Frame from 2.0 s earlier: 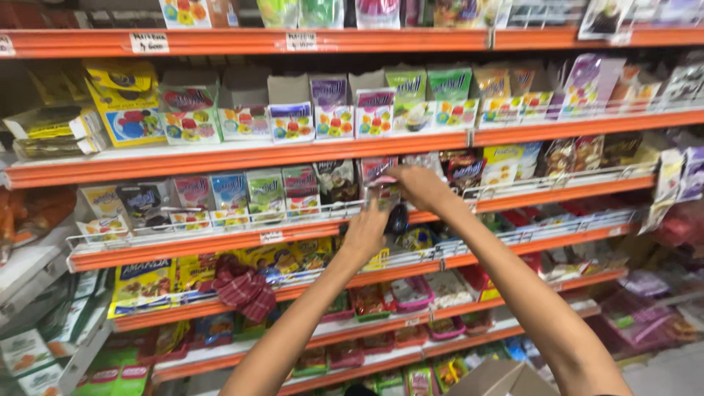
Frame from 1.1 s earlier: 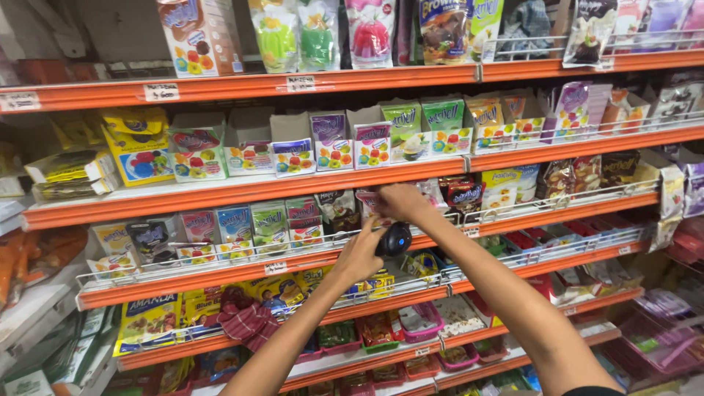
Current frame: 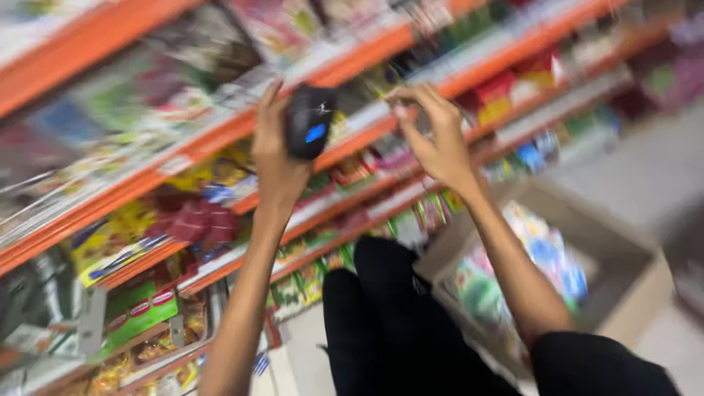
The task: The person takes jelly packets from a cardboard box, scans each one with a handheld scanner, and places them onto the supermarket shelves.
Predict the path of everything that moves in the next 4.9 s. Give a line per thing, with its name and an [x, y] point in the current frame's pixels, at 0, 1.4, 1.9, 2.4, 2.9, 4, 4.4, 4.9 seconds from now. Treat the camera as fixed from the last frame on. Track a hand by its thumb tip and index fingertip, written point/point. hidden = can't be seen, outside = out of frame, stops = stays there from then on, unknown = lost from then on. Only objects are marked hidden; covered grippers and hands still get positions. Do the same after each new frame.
black handheld barcode scanner: [309, 121] [473, 257] [459, 243] [418, 241] [340, 305] [376, 308] [389, 321] [286, 261]
pink jelly packet: hidden [462, 183] [498, 190] [463, 231] [370, 271] [385, 254] [388, 287] [357, 233]
left hand: [314, 143]/[293, 107] [472, 261]/[470, 243] [470, 250]/[464, 235] [454, 257]/[439, 250] [362, 301]/[344, 301] [372, 325]/[364, 300] [374, 329]/[376, 308] [322, 255]/[306, 252]
right hand: [400, 123]/[394, 107] [444, 200]/[472, 169] [506, 201]/[508, 207] [470, 246]/[463, 235] [419, 289]/[403, 288] [394, 268]/[389, 281] [406, 280]/[391, 294] [361, 239]/[356, 222]

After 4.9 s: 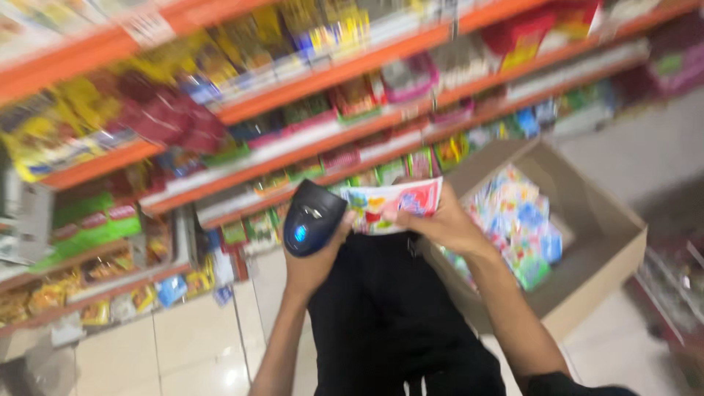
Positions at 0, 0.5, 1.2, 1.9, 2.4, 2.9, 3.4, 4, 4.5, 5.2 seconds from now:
black handheld barcode scanner: [312, 218] [361, 31] [362, 25] [368, 39] [364, 43] [358, 49] [354, 55] [448, 265] [474, 270] [479, 257]
pink jelly packet: [391, 206] outside outside outside outside outside outside hidden hidden hidden
left hand: [351, 220]/[333, 214] [340, 54]/[356, 7] [338, 45]/outside [347, 56]/[358, 11] [341, 66]/[361, 12] [341, 54]/outside [350, 78]/[346, 24] [455, 274]/[459, 251] [470, 269]/[476, 246] [474, 263]/[476, 245]
right hand: [393, 213]/[389, 196] outside outside outside outside outside [512, 84]/[482, 76] [504, 294]/[507, 290] [487, 279]/[508, 249] [486, 284]/[485, 266]

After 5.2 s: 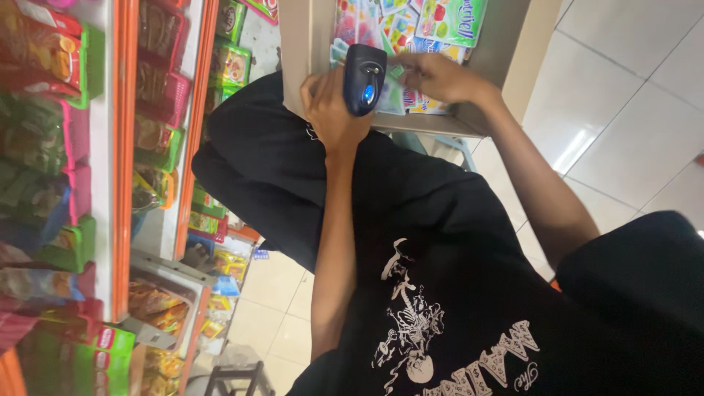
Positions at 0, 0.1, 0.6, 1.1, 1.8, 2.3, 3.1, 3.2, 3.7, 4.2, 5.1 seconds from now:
black handheld barcode scanner: [364, 79] [362, 79] [364, 66] [364, 64] [362, 58] [364, 51] [370, 55] [370, 55] [313, 111] [280, 197] [237, 247]
small stack of pink jelly packets: hidden hidden [439, 33] [435, 35] outside outside outside outside [370, 36] [309, 144] [259, 217]
left hand: [366, 91]/[348, 71] [364, 91]/[345, 69] [365, 78]/[346, 60] [366, 76]/[347, 60] [367, 71]/[348, 44] [367, 64]/[352, 48] [364, 73]/[358, 58] [364, 73]/[359, 57] [360, 103]/[352, 98] [324, 177]/[305, 164] [271, 237]/[241, 226]
right hand: [407, 85]/[394, 64] [419, 69]/[413, 32] [420, 74]/[415, 36] [428, 12]/outside outside outside outside outside [412, 22]/outside [319, 184]/[321, 97] [297, 265]/[233, 180]

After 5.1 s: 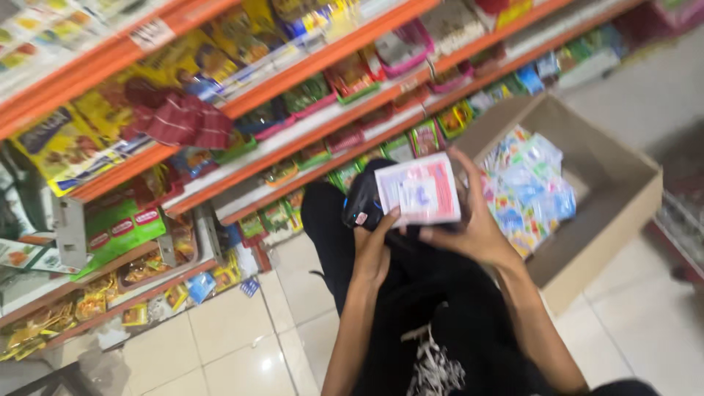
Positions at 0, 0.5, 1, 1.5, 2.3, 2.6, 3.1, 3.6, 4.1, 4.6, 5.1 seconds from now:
black handheld barcode scanner: [364, 201] [286, 84] [311, 91] [322, 155] [337, 192] [329, 190] [328, 179] outside outside outside outside
small stack of pink jelly packets: [418, 191] outside [383, 65] [375, 174] [389, 190] [465, 137] [501, 40] outside outside outside outside
left hand: [394, 213]/[378, 192] [324, 97]/[327, 95] [373, 103]/[341, 115] [362, 159]/[349, 155] [373, 197]/[362, 193] [361, 187]/[356, 187] [351, 177]/[351, 172] outside outside outside outside
right hand: [420, 235]/[445, 158] outside [391, 110]/[381, 104] [381, 194]/[368, 181] [395, 195]/[387, 189] [457, 149]/[449, 143] [493, 47]/[509, 14] outside outside outside outside

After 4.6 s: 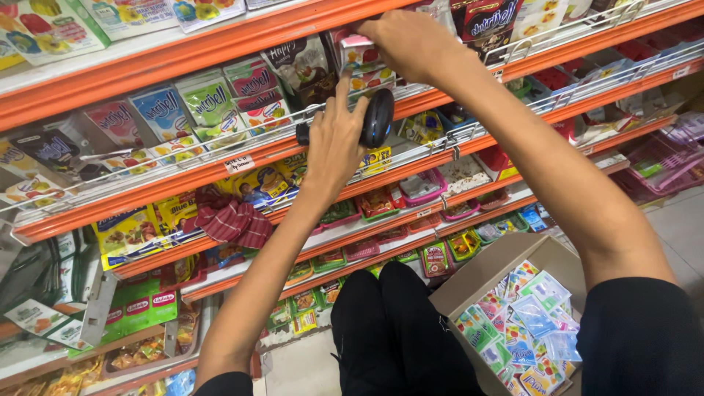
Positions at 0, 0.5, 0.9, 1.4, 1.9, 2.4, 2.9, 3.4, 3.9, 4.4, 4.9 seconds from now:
black handheld barcode scanner: [375, 118] [378, 129] [377, 136] [379, 134] [382, 134] [381, 130] [378, 122] [384, 122] [380, 120] [376, 128] [374, 123]
small stack of pink jelly packets: [361, 46] [360, 49] [352, 50] [354, 54] [351, 57] [363, 42] [356, 44] [362, 43] [361, 58] [364, 42] [369, 39]
left hand: [357, 144]/[364, 99] [355, 147]/[368, 108] [356, 148]/[370, 118] [355, 150]/[372, 118] [361, 149]/[375, 112] [359, 141]/[366, 119] [360, 135]/[372, 92] [360, 135]/[368, 98] [358, 131]/[372, 91] [359, 138]/[366, 108] [355, 139]/[370, 101]
right hand: [383, 52]/[368, 33] [365, 65]/[360, 25] [365, 69]/[349, 25] [365, 71]/[342, 39] [360, 67]/[363, 43] [366, 65]/[369, 58] [366, 69]/[362, 58] [373, 75]/[370, 63] [375, 77]/[371, 69] [379, 90]/[375, 72] [367, 85]/[364, 68]

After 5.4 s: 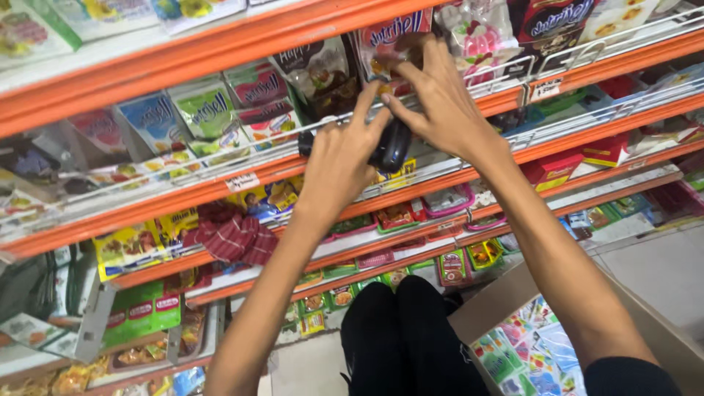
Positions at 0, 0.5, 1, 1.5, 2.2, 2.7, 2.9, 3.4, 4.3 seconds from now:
black handheld barcode scanner: [391, 143] [395, 135] [396, 131] [443, 302] [503, 342] [504, 344] [490, 313] [505, 311] [511, 332]
small stack of pink jelly packets: [394, 44] [377, 43] [401, 40] hidden hidden hidden hidden hidden hidden
bunch of green jelly packets: [497, 356] [497, 356] [497, 356] [497, 356] [497, 356] [496, 305] [549, 322] [542, 315] [531, 305]
left hand: [366, 157]/[383, 105] [363, 148]/[389, 89] [375, 145]/[387, 104] [468, 315]/[462, 307] [524, 371]/[520, 346] [521, 368]/[519, 343] [519, 328]/[524, 323] [526, 319]/[542, 323] [539, 345]/[533, 337]
right hand: [386, 97]/[380, 62] [388, 92]/[373, 62] [413, 90]/[407, 67] [485, 352]/[492, 319] [537, 337]/[540, 313] [502, 321]/[514, 293] [558, 325]/[556, 325] [507, 338]/[512, 327] [527, 315]/[535, 298]

